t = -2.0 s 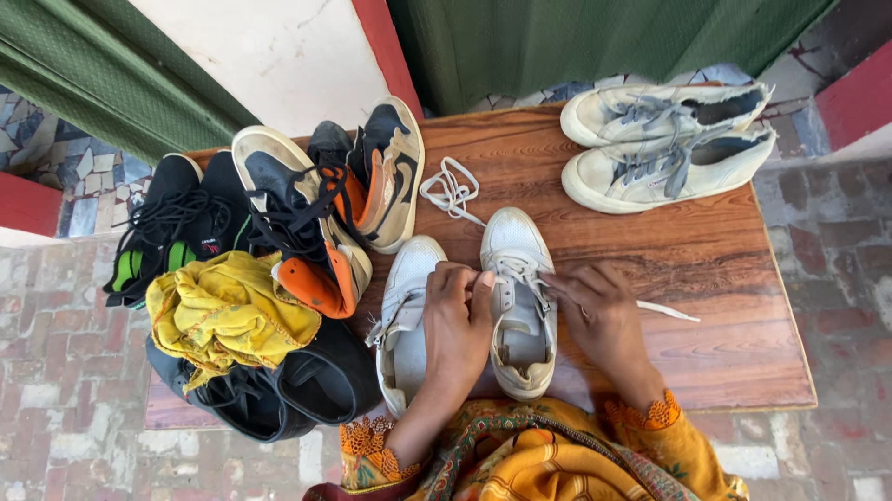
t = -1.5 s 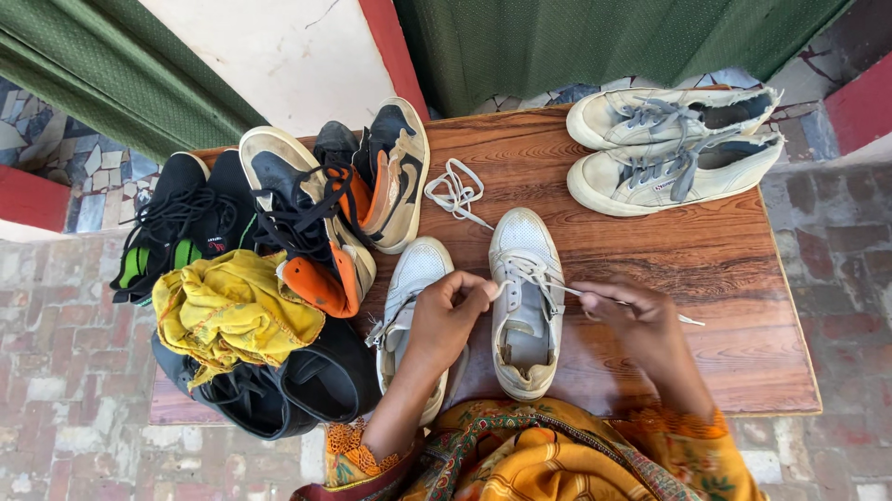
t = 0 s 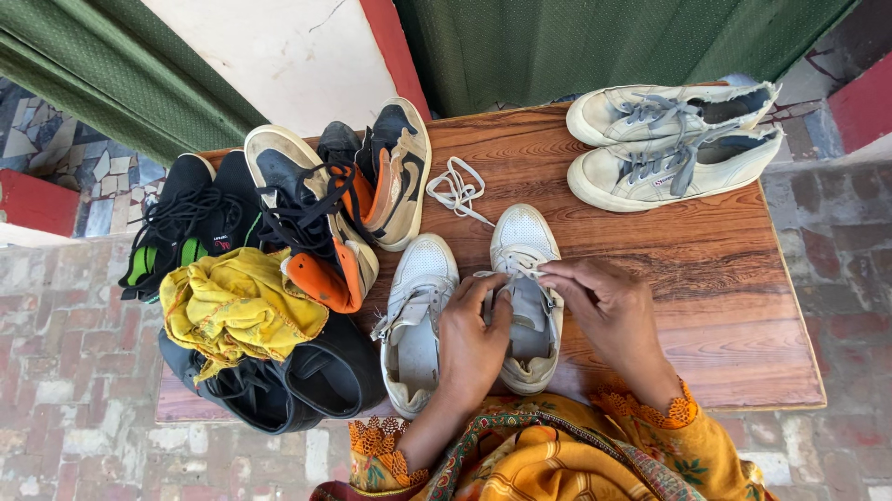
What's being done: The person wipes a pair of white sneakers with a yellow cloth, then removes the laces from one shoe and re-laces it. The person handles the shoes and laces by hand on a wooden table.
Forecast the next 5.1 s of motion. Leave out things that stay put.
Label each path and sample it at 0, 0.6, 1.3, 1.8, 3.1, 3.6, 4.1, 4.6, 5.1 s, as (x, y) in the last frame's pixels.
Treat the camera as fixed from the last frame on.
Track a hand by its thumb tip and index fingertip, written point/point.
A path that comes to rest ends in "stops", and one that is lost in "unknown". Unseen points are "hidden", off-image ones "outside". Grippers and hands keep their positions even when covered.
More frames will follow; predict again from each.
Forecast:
white shoelace: (524, 271) (514, 278) (508, 270) (509, 264) (507, 267) (516, 274) (504, 278) (505, 270) (527, 271)
left hand: (502, 296)/(501, 278) (498, 295)/(500, 278) (484, 273)/(481, 270) (509, 284)/(505, 270) (517, 289)/(507, 286) (502, 279)/(500, 283) (474, 264)/(486, 240) (428, 231)/(438, 207) (496, 276)/(488, 253)
right hand: (548, 283)/(544, 266) (523, 298)/(520, 286) (512, 297)/(519, 264) (509, 275)/(514, 266) (533, 276)/(531, 254) (541, 302)/(543, 282) (507, 298)/(512, 284) (459, 378)/(451, 370) (553, 270)/(539, 251)

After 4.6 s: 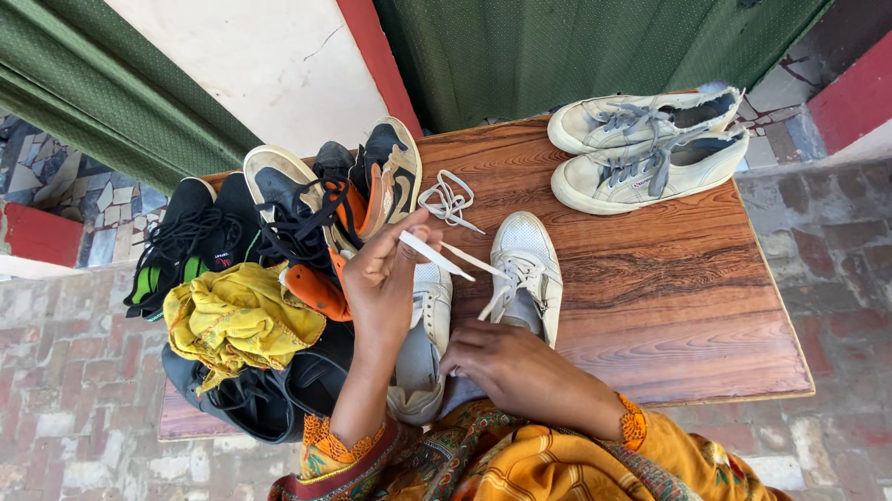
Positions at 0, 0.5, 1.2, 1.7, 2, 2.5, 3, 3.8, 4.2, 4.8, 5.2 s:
white shoelace: (491, 271) (512, 271) (506, 272) (514, 270) (515, 268) (524, 268) (538, 279) (551, 279) (537, 275) (512, 271) (510, 269)
white perforated sneaker: (525, 299) (525, 299) (515, 296) (519, 296) (520, 295) (524, 298) (528, 299) (521, 292) (517, 289) stops
left hand: (416, 238)/(425, 215) (484, 277)/(475, 257) (512, 296)/(510, 285) (530, 297)/(526, 289) (532, 296)/(527, 291) (532, 292)/(531, 283) (524, 296)/(510, 263) (510, 292)/(496, 286) (511, 296)/(494, 287) (493, 293)/(493, 282) (489, 290)/(493, 278)
right hand: (452, 376)/(444, 369) (537, 269)/(523, 251) (533, 300)/(533, 283) (553, 295)/(542, 286) (557, 291)/(542, 284) (550, 290)/(542, 284) (614, 256)/(614, 260) (784, 240)/(776, 250) (638, 248)/(639, 239) (517, 294)/(514, 279) (514, 291)/(509, 278)

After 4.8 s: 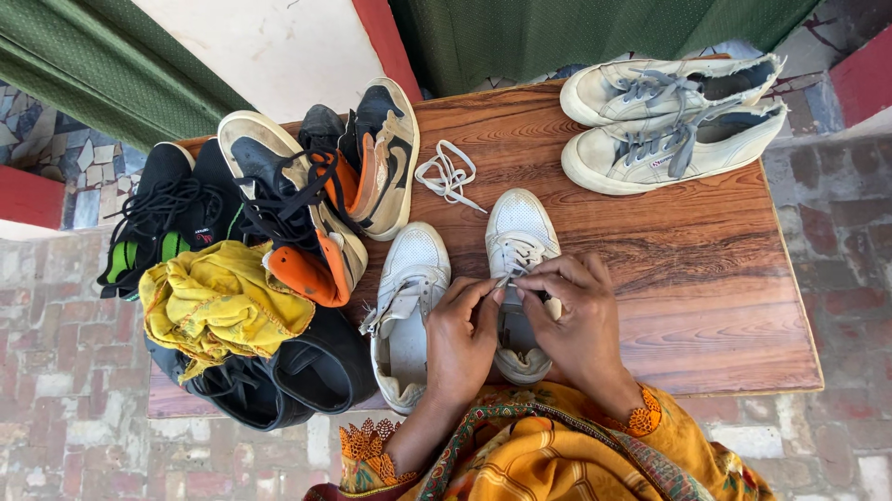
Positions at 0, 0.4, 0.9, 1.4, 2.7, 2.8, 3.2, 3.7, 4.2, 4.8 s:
white shoelace: (519, 271) (516, 269) (501, 275) (512, 290) (527, 272) (527, 272) (528, 277) (521, 279) stops
left hand: (497, 294)/(498, 282) (493, 291)/(498, 278) (474, 281)/(476, 275) (512, 305)/(503, 290) (527, 304)/(524, 291) (526, 303)/(519, 289) (502, 300)/(514, 278) (494, 303)/(493, 290) (473, 319)/(472, 309) (493, 295)/(486, 290)
right hand: (523, 295)/(520, 280) (520, 292)/(515, 279) (512, 291)/(507, 269) (505, 272)/(497, 266) (542, 311)/(546, 291) (542, 310)/(545, 293) (555, 305)/(558, 284) (556, 300)/(560, 265) (552, 303)/(557, 280) (548, 309)/(556, 287)

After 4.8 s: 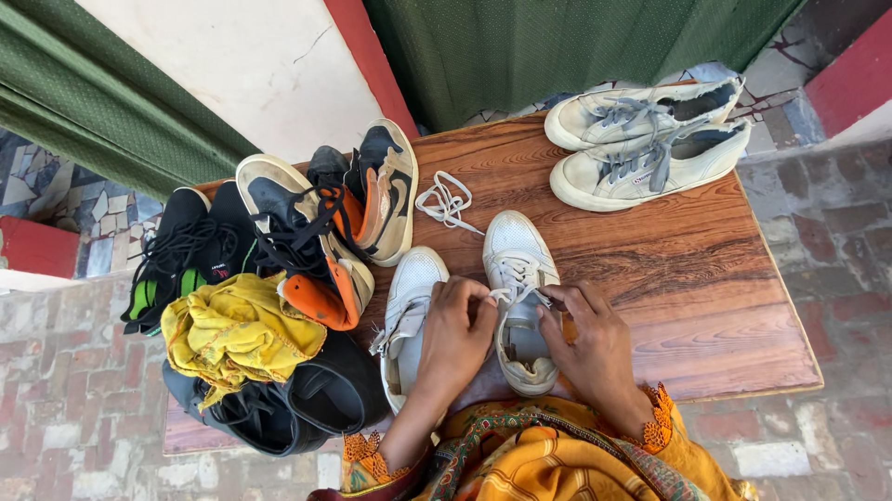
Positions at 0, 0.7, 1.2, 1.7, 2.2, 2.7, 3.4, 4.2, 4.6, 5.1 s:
white shoelace: (511, 285) (523, 290) (553, 278) (537, 284) (503, 284) (516, 282) (532, 286) stops
left hand: (489, 302)/(483, 298) (489, 299)/(496, 282) (521, 291)/(528, 290) (525, 298)/(539, 270) (475, 289)/(465, 279) (534, 307)/(531, 299) (516, 307)/(507, 269) (500, 300)/(497, 286) (481, 295)/(481, 286) (490, 287)/(489, 282)
right hand: (541, 313)/(547, 292) (523, 292)/(513, 269) (591, 292)/(582, 274) (569, 300)/(551, 281) (545, 306)/(547, 294) (554, 300)/(545, 292) (579, 281)/(574, 284) (570, 296)/(556, 278) (571, 297)/(571, 293) (595, 280)/(592, 272)

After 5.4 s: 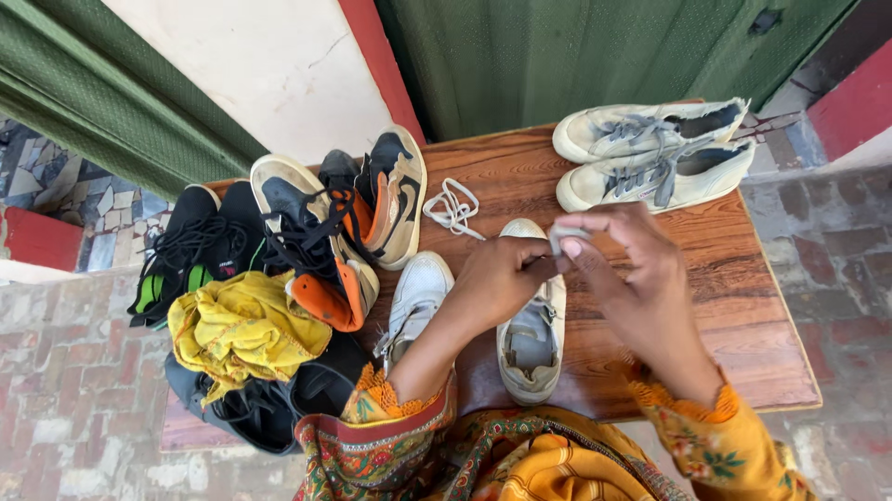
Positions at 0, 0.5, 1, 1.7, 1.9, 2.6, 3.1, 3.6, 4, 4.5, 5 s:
white shoelace: (555, 250) (524, 284) (533, 290) (520, 286) (519, 283) (528, 294) (528, 309) (523, 300) (513, 287) (519, 289) (513, 293)
left hand: (568, 269)/(557, 267) (509, 245)/(520, 259) (521, 284)/(518, 297) (518, 291)/(511, 267) (520, 286)/(519, 258) (519, 283)/(523, 290) (500, 279)/(488, 282) (514, 299)/(518, 304) (518, 312)/(512, 293) (516, 300)/(519, 280) (509, 299)/(509, 303)
right hand: (571, 254)/(568, 229) (538, 307)/(531, 293) (587, 271)/(570, 258) (546, 313)/(532, 301) (551, 319)/(531, 292) (567, 308)/(556, 315) (614, 329)/(608, 350) (554, 328)/(540, 312) (534, 310)/(516, 291) (524, 280)/(522, 266) (527, 312)/(524, 290)

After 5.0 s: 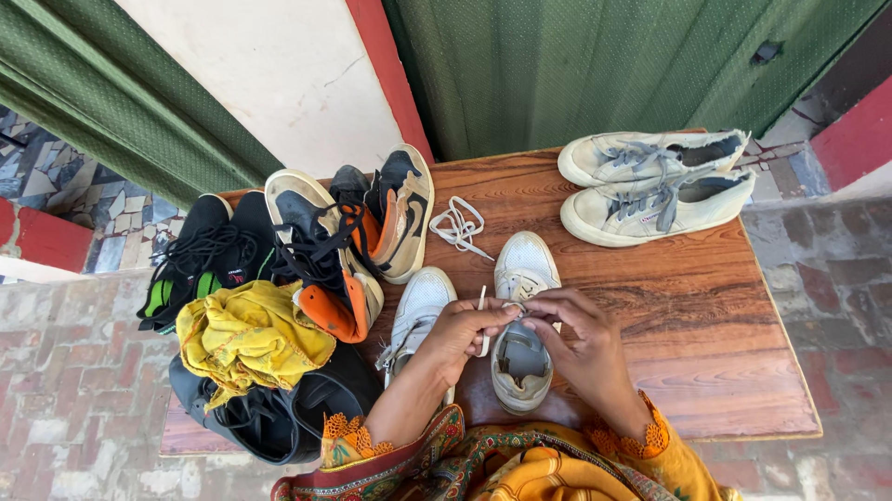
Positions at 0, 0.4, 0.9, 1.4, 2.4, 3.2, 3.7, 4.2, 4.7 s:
white shoelace: (516, 305) (517, 307) (514, 313) (515, 316) (534, 325) (529, 321) (516, 323) (492, 324) (508, 300)
left hand: (512, 311)/(511, 315) (505, 309)/(513, 314) (492, 288)/(497, 286) (487, 291)/(492, 288) (527, 341)/(512, 317) (512, 307)/(501, 308) (508, 351)/(515, 332) (487, 350)/(488, 318) (496, 320)/(498, 295)
right hand: (529, 324)/(527, 303) (534, 322)/(535, 308) (542, 348)/(548, 337) (539, 350)/(545, 344) (520, 366)/(517, 348) (569, 353)/(549, 333) (536, 338)/(523, 319) (505, 352)/(483, 331) (518, 293)/(516, 284)

